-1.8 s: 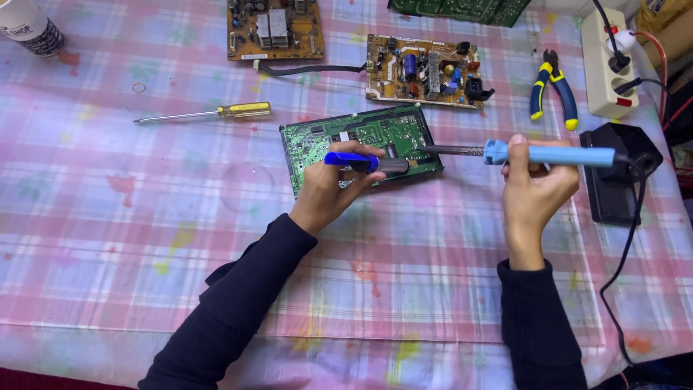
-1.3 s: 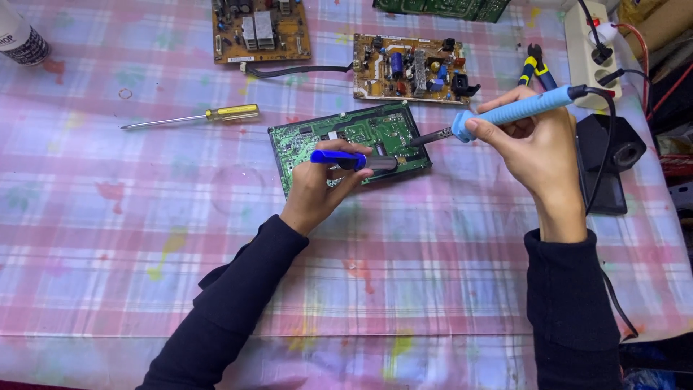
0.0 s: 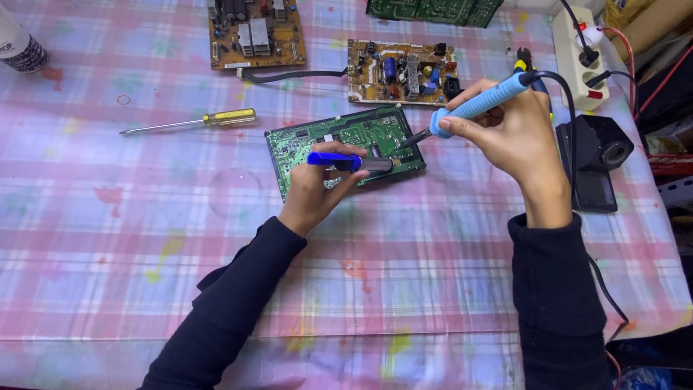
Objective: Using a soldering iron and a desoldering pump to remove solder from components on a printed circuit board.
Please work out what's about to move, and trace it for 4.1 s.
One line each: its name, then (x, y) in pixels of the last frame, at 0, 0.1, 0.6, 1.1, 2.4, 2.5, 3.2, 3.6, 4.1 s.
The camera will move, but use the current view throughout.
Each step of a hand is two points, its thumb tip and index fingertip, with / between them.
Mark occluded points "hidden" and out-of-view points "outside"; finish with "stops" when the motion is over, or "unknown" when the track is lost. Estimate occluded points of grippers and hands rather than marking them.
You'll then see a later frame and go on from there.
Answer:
light blue soldering iron: (463, 113) (463, 112) (463, 112) (480, 118) (494, 141) (493, 141) (512, 146) (524, 148) (531, 147)
blue and silver desoldering pump: (352, 163) (352, 162) (350, 162) (353, 149) (347, 141) (346, 140) (383, 119) (439, 86) (362, 70)
left hand: (366, 175)/(348, 149) (366, 176)/(349, 150) (361, 169)/(343, 149) (364, 157)/(340, 143) (352, 149)/(331, 132) (351, 149)/(329, 132) (400, 139)/(385, 107) (446, 109)/(439, 73) (369, 65)/(350, 45)
right hand: (437, 119)/(450, 115) (438, 121)/(452, 116) (445, 117)/(455, 103) (465, 116)/(473, 108) (490, 129)/(499, 133) (491, 128)/(499, 133) (518, 131)/(521, 137) (535, 135)/(535, 144) (544, 136)/(543, 144)

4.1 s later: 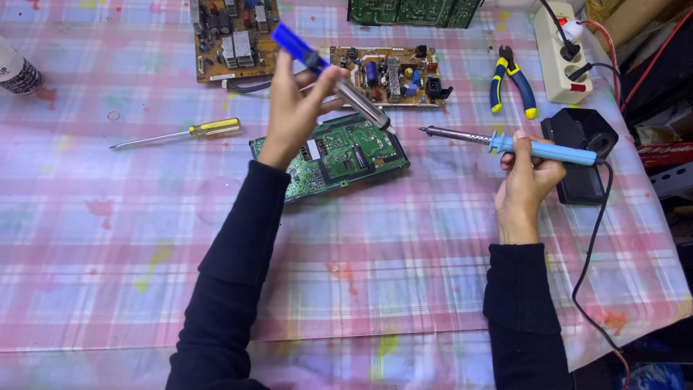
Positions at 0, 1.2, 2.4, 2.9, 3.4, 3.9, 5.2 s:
light blue soldering iron: (509, 143) (500, 143) (496, 145) (498, 145) (499, 146) (499, 146) (498, 154)
blue and silver desoldering pump: (330, 76) (243, 130) (239, 137) (282, 121) (327, 145) (321, 145) (304, 136)
left hand: (335, 70)/(317, 52) (205, 103)/(253, 143) (212, 113)/(233, 123) (299, 114)/(289, 93) (349, 146)/(339, 132) (339, 141)/(326, 127) (322, 132)/(312, 124)
right hand: (520, 131)/(520, 139) (511, 132)/(514, 141) (507, 134)/(511, 141) (508, 134)/(512, 142) (510, 132)/(514, 140) (510, 134)/(514, 142) (504, 145)/(508, 147)

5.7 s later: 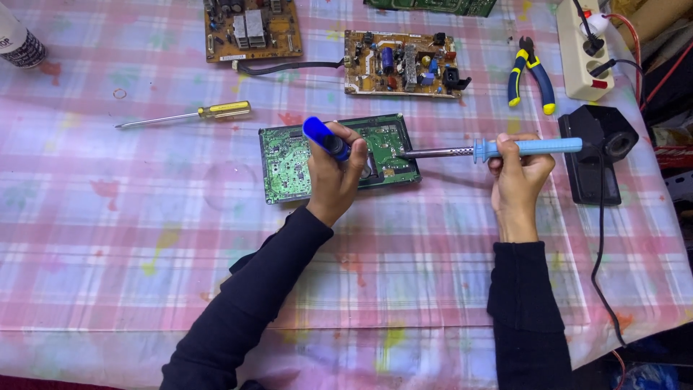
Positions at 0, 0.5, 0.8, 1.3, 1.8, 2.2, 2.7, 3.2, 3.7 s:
light blue soldering iron: (493, 149) (493, 150) (493, 150) (493, 140) (468, 91) (468, 98) (464, 95) (458, 102) (455, 96)
blue and silver desoldering pump: (338, 148) (348, 154) (346, 151) (350, 148) (347, 145) (356, 138) (330, 119) (316, 109) (334, 109)
left hand: (358, 141)/(348, 133) (370, 151)/(359, 145) (368, 147)/(359, 142) (371, 146)/(362, 142) (369, 145)/(360, 138) (379, 148)/(370, 114) (349, 121)/(325, 85) (338, 110)/(309, 71) (360, 122)/(331, 89)
right hand: (499, 135)/(502, 142) (500, 135)/(504, 142) (498, 135)/(503, 142) (492, 124)/(497, 134) (449, 84)/(456, 96) (446, 104)/(454, 104) (442, 105)/(448, 100) (434, 114)/(443, 110) (432, 105)/(437, 107)

